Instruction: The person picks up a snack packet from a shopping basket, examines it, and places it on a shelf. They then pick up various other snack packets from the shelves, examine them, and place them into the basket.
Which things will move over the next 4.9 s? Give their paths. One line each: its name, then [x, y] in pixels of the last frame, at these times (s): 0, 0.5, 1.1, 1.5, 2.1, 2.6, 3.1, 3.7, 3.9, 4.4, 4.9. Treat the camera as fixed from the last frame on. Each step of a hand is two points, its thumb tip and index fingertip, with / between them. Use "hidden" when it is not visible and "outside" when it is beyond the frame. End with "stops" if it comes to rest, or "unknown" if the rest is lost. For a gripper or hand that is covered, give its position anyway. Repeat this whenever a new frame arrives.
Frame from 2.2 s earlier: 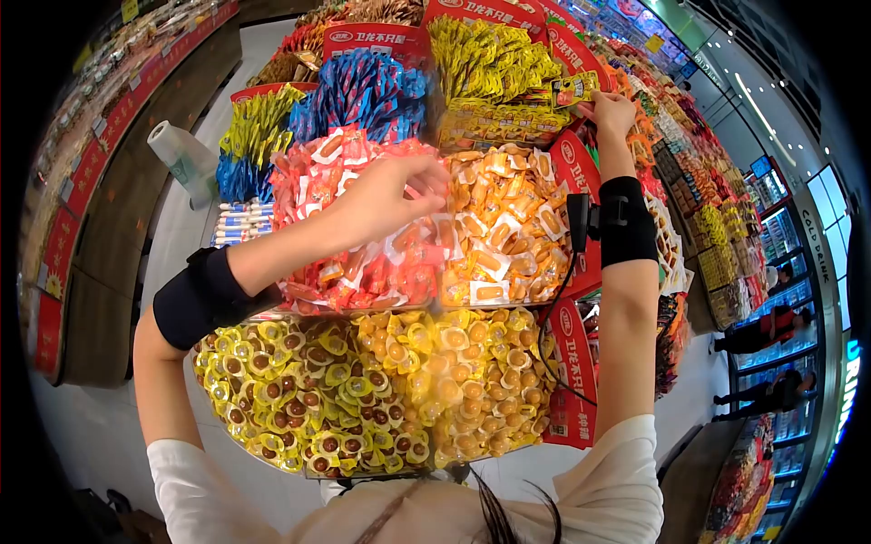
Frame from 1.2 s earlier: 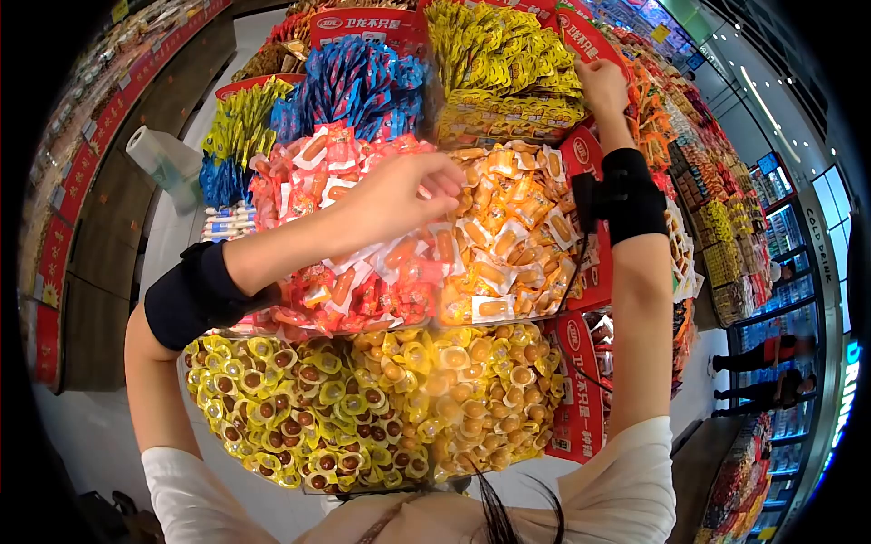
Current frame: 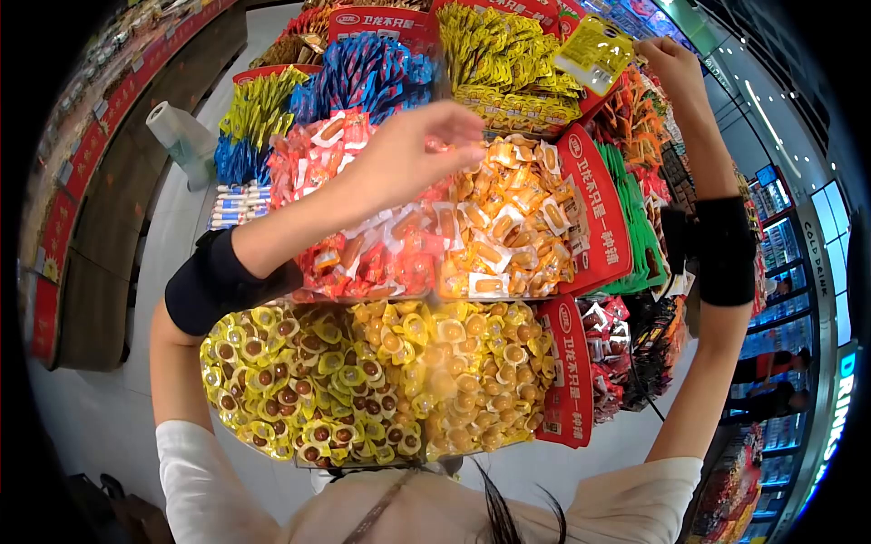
yellow fish tofu snack packet: [595, 54] [494, 273] [470, 346] [474, 347] [471, 351] [466, 346] [490, 278] [591, 84] [568, 84] hidden hidden
left hand: [478, 155]/[478, 130] [488, 280]/[483, 244] [464, 391]/[478, 382] [435, 358]/[439, 325] [446, 362]/[447, 354] [443, 357]/[443, 349] [438, 333]/[443, 304] [417, 331]/[424, 309] [412, 325]/[418, 305] [413, 320]/[419, 301] [414, 299]/[421, 281]
right hand: [638, 42]/[637, 50] [566, 236]/[564, 240] [509, 347]/[501, 333] [501, 324]/[491, 307] [485, 324]/[487, 319] [481, 324]/[484, 320] [512, 260]/[515, 259] [608, 79]/[609, 84] [585, 77]/[584, 83] [572, 61]/[587, 69] [563, 45]/[571, 47]

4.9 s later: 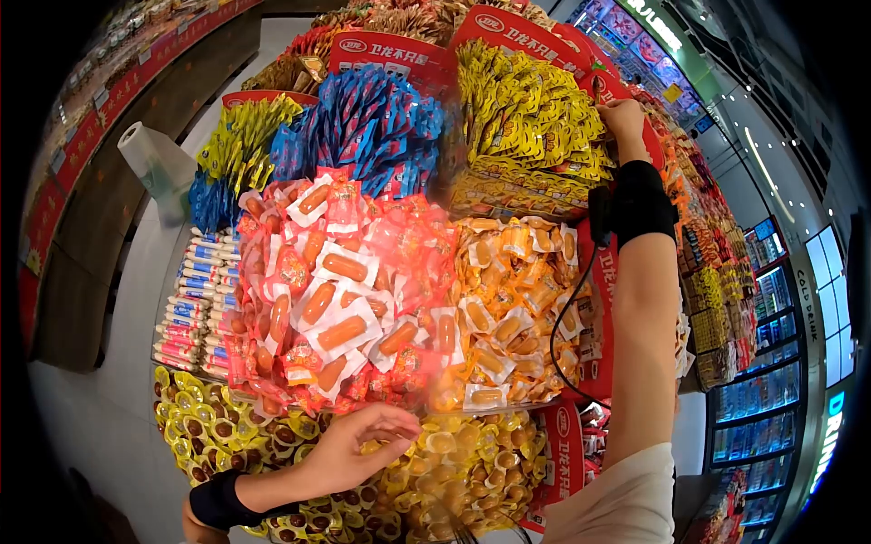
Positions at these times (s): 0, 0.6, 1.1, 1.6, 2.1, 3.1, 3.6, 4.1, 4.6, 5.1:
yellow fish tofu snack packet: hidden [619, 68] [501, 462] [490, 464] [479, 456] [657, 170] [610, 172] [597, 188] hidden hidden
left hand: [406, 445]/[415, 423] [419, 467]/[428, 450] [459, 494]/[465, 456] [473, 503]/[476, 463] [465, 488]/[468, 466] [455, 472]/[460, 449] [446, 459]/[450, 437] [440, 454]/[444, 435] [434, 491]/[438, 473] [435, 539]/[439, 520]
right hand: [598, 107]/[606, 110] [667, 84]/[659, 86] [559, 426]/[556, 422] [542, 460]/[534, 440] [535, 453]/[527, 442] [684, 172]/[678, 180] [637, 168]/[635, 179] [612, 162]/[614, 174] [715, 238]/[707, 241] outside/[592, 531]

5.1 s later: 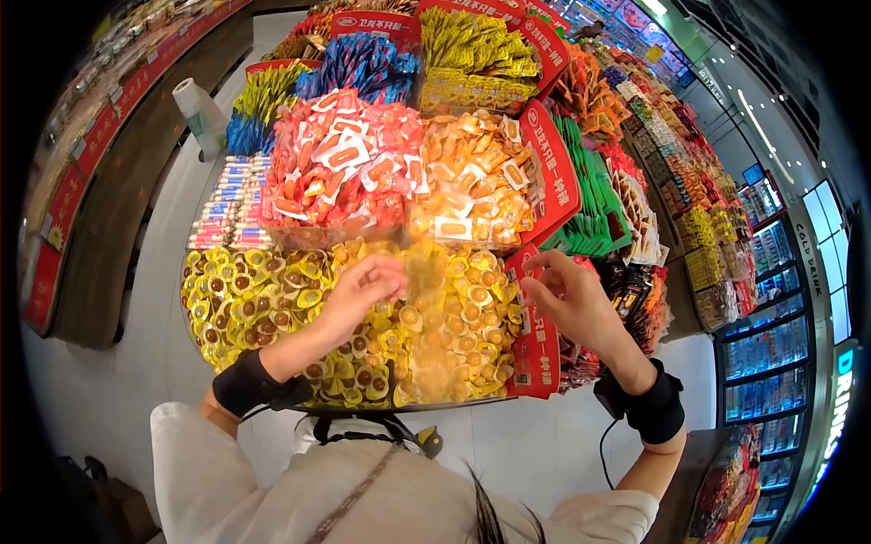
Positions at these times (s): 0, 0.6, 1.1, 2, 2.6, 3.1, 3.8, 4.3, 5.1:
black wheeled shopping basket: hidden hidden hidden hidden hidden hidden [700, 312] [700, 312] [656, 329]
left hand: [396, 280]/[401, 268] [364, 372]/[366, 355] [339, 449]/[340, 433] [578, 489]/[578, 477] [643, 447]/[641, 440] [663, 406]/[659, 402] [676, 382]/[672, 377] [682, 355]/[679, 349] [680, 326]/[676, 321]
right hand: [530, 282]/[534, 271] [473, 378]/[469, 361] [440, 458]/[435, 444] [604, 508]/[600, 500] [643, 488]/[639, 483] [672, 434]/[666, 431] [691, 386]/[684, 385] [675, 324]/[669, 324] [656, 272]/[655, 270]

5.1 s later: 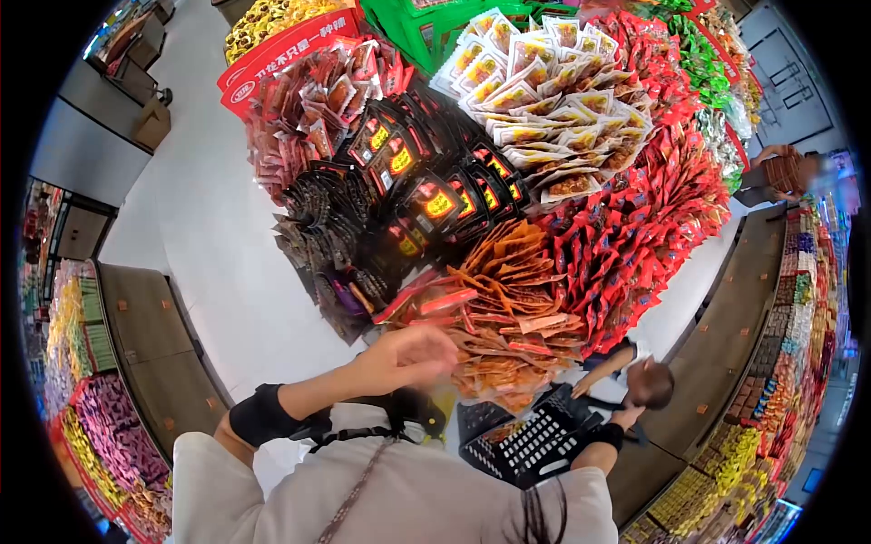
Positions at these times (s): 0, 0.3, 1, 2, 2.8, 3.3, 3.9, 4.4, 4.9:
black wheeled shopping basket: [525, 438] [505, 458] [431, 464] [457, 461] [379, 452] [379, 452] [379, 452] [434, 483] [469, 473]
left hand: [441, 369]/[453, 353] [453, 347]/[465, 333] [334, 351]/[350, 342] [295, 290]/[311, 281] [228, 198]/[239, 186] [254, 231]/[258, 218] [278, 300]/[284, 295] [416, 427]/[428, 426] [496, 432]/[509, 426]
right hand: [632, 399]/[636, 401] [579, 460]/[585, 458] [513, 490]/[517, 483] [497, 485]/[501, 484] [393, 246]/[402, 236] [400, 230]/[407, 224] [532, 490]/[526, 501] [515, 490]/[511, 483] [561, 463]/[558, 455]

